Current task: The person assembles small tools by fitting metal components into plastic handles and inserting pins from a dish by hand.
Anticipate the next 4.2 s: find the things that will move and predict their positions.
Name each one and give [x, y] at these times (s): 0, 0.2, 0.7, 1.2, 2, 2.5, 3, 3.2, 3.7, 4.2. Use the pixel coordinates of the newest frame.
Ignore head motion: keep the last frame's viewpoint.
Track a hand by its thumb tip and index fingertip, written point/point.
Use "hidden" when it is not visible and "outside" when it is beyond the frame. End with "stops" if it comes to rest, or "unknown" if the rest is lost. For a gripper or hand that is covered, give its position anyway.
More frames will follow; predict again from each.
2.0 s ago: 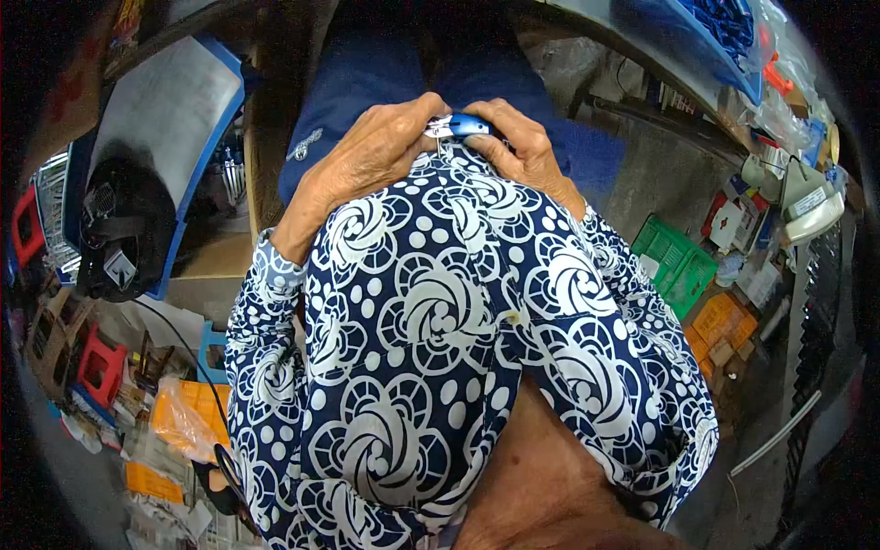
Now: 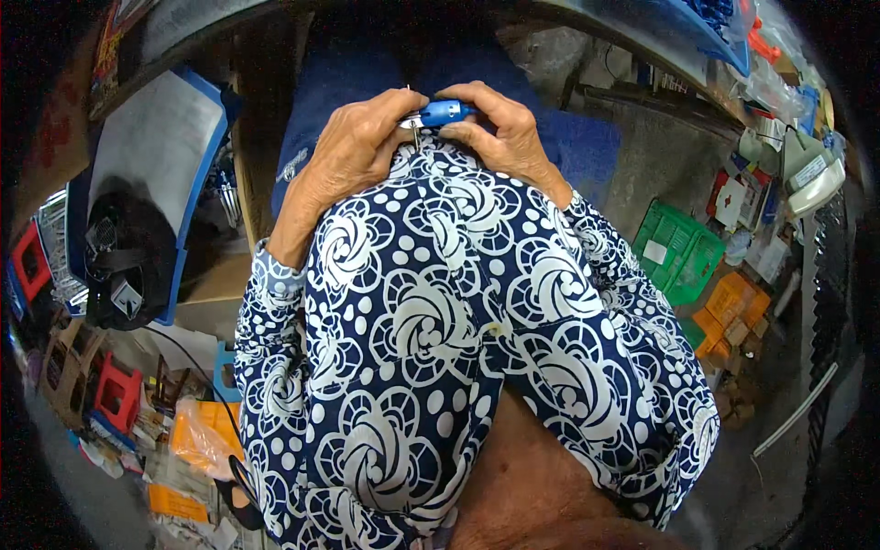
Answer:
metal drawing compass with blue head: [421, 118] [422, 116] [420, 133] [419, 143] [413, 125] outside outside outside outside outside
left hand: [409, 128]/[423, 104] [407, 126]/[425, 101] [402, 142]/[423, 117] [399, 153]/[423, 129] [394, 134]/[413, 107] [392, 21]/outside outside outside [371, 9]/outside outside
right hand: [445, 130]/[442, 99] [447, 127]/[441, 98] [445, 143]/[439, 118] [442, 154]/[438, 128] [439, 129]/[433, 104] outside unknown

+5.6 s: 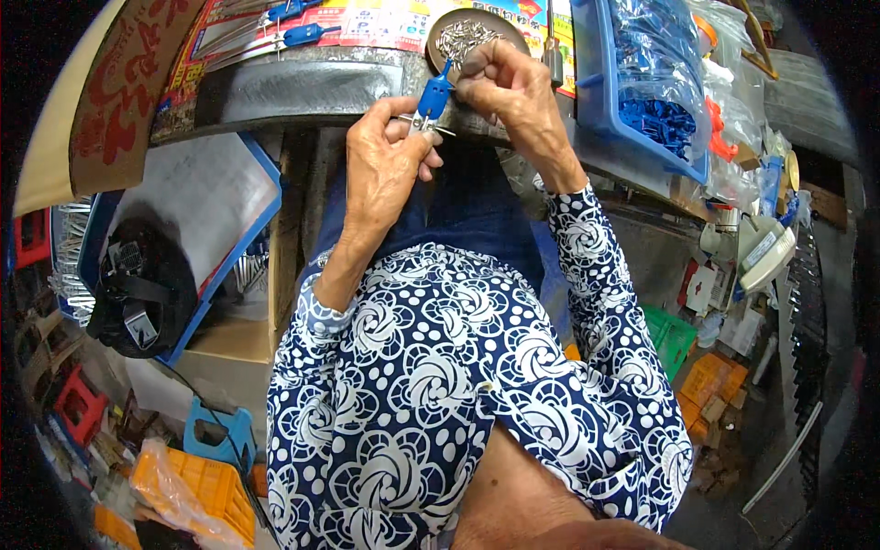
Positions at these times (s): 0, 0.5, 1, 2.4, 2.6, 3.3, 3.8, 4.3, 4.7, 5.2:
metal drawing compass with blue head: [425, 118] [430, 115] [454, 119] [461, 101] [448, 103] [436, 112] [503, 27] outside [524, 28] [476, 92]
left hand: [431, 136]/[424, 109] [434, 128]/[430, 104] [458, 137]/[458, 112] [471, 116]/[465, 93] [458, 117]/[450, 96] [441, 127]/[437, 104] [520, 61]/[499, 32] outside [534, 55]/[527, 18] [485, 109]/[480, 84]
right hand: [461, 84]/[464, 73] [461, 83]/[461, 73] [481, 95]/[479, 63] [523, 62]/[515, 51] [526, 53]/[525, 43] [491, 51]/[494, 41] outside unknown

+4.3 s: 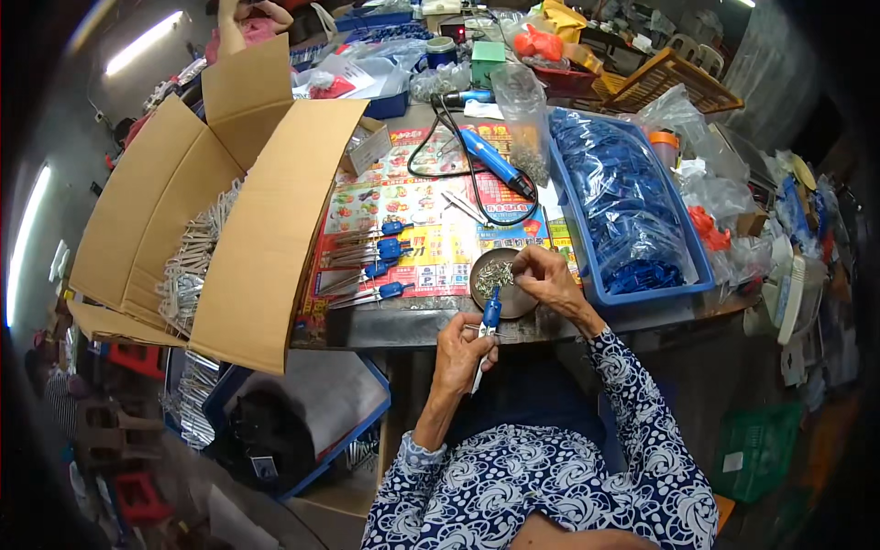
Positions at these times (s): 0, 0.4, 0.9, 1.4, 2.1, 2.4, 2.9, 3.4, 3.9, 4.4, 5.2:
metal drawing compass with blue head: [487, 331] [483, 340] [486, 353] [487, 354] [488, 355] [485, 355] [481, 357] [480, 361] [491, 381] [487, 390] [488, 396]
left hand: [493, 339]/[486, 323] [487, 349]/[484, 334] [490, 359]/[487, 348] [491, 360]/[487, 350] [492, 361]/[489, 352] [489, 360]/[487, 351] [484, 361]/[483, 352] [483, 367]/[483, 356] [493, 377]/[493, 377] [489, 382]/[490, 388] [489, 384]/[490, 392]
right hand: [521, 281]/[518, 272] [504, 306]/[496, 293] [496, 332]/[489, 317] [497, 334]/[486, 322] [499, 335]/[489, 324] [494, 335]/[484, 326] [489, 339]/[479, 328] [499, 336]/[497, 328] [500, 364]/[494, 362] [494, 373]/[489, 375] [495, 377]/[491, 381]

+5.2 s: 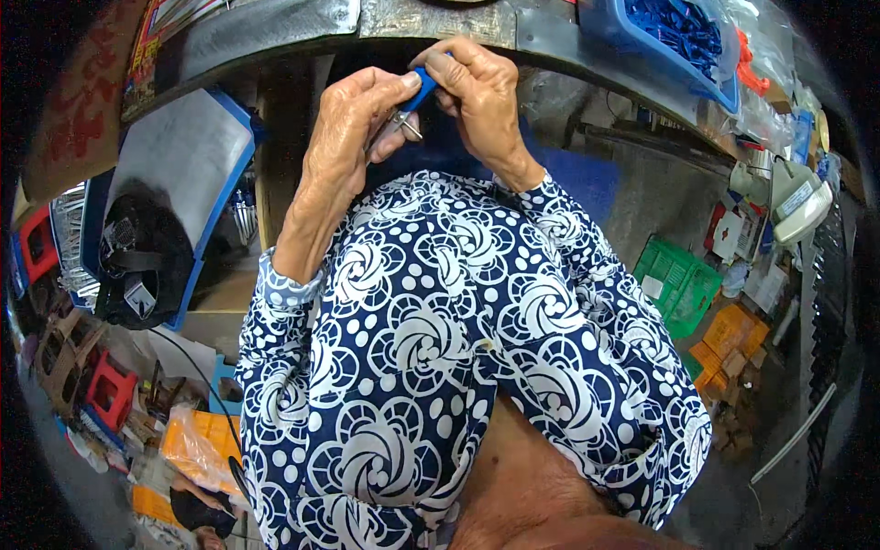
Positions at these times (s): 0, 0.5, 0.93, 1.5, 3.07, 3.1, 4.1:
metal drawing compass with blue head: [404, 107] [406, 118] [412, 124] [406, 120] [247, 96] [247, 96] [250, 86]
small metal hammer: hidden hidden hidden hidden outside outside [112, 69]
left hand: [407, 73]/[410, 96] [410, 92]/[409, 111] [421, 97]/[423, 110] [421, 90]/[417, 107] [256, 101]/[242, 61] [255, 101]/[240, 61] [260, 87]/[238, 55]
right hand: [429, 57]/[414, 67] [429, 74]/[415, 86] [444, 79]/[428, 84] [443, 75]/[425, 80] outside outside outside

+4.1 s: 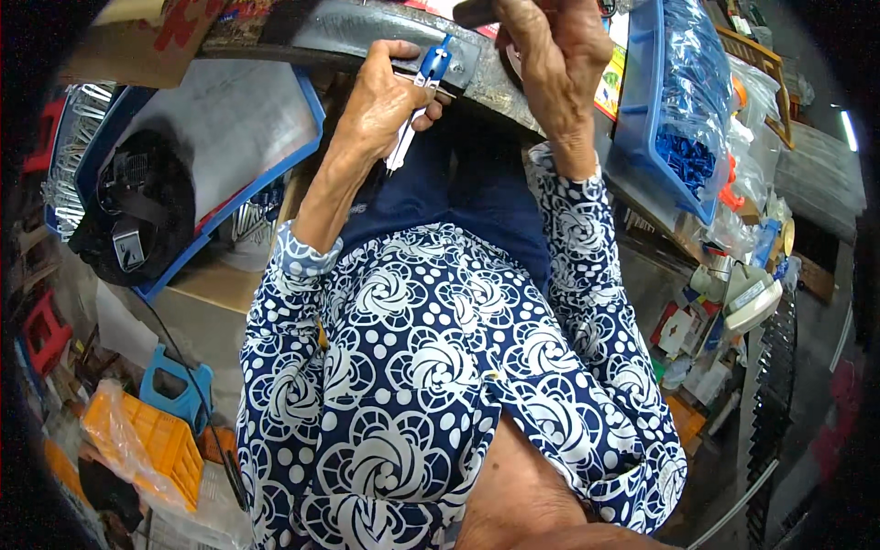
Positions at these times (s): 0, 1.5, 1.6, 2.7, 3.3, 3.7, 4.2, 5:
metal drawing compass with blue head: [424, 87] [398, 27] [397, 20] outside stops
bare metal compass body: hidden outside outside outside outside hidden [635, 1] [657, 87]
small metal hammer: [484, 11] [625, 48] [625, 45] hidden hidden hidden [615, 72] [615, 72]
left hand: [434, 93]/[416, 55] outside outside outside outside unknown
right hand: outside [626, 52]/[644, 55] [625, 52]/[647, 54] outside outside unknown

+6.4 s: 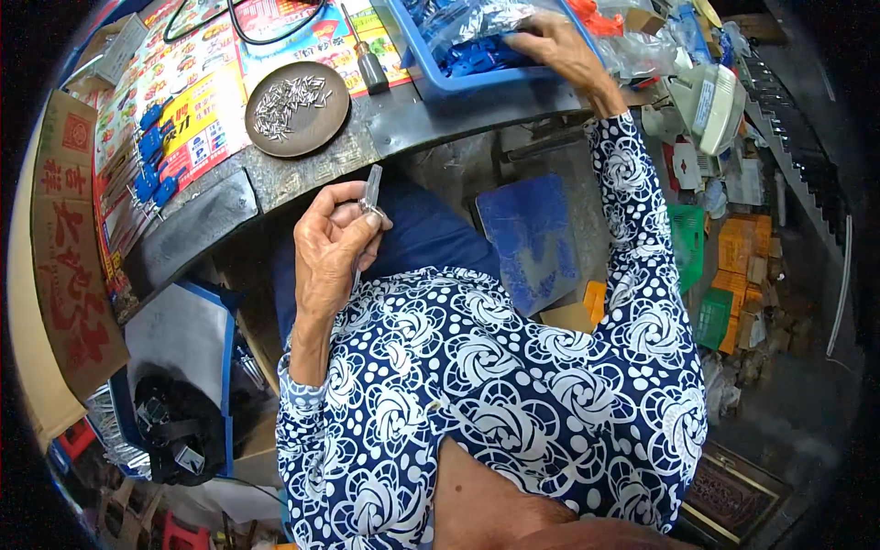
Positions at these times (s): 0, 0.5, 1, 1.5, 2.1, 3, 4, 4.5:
bare metal compass body: [367, 209] [360, 224] [322, 265] [324, 276] [319, 295] [333, 334] [342, 344] [342, 345]
blue plastic compass handle: hidden [447, 108] [349, 213] [351, 232] [339, 267] [351, 322] [358, 333] [359, 334]
left hand: [375, 214]/[369, 190] [370, 236]/[364, 213] [331, 272]/[323, 252] [330, 284]/[322, 265] [326, 303]/[321, 284] [335, 345]/[339, 328] [345, 352]/[350, 336] [348, 351]/[352, 339]
right hand: [517, 40]/[509, 29] [471, 91]/[458, 92] [366, 194]/[361, 198] [364, 209]/[364, 220] [347, 248]/[350, 259] [358, 328]/[348, 317] [363, 334]/[354, 328] [364, 335]/[355, 329]

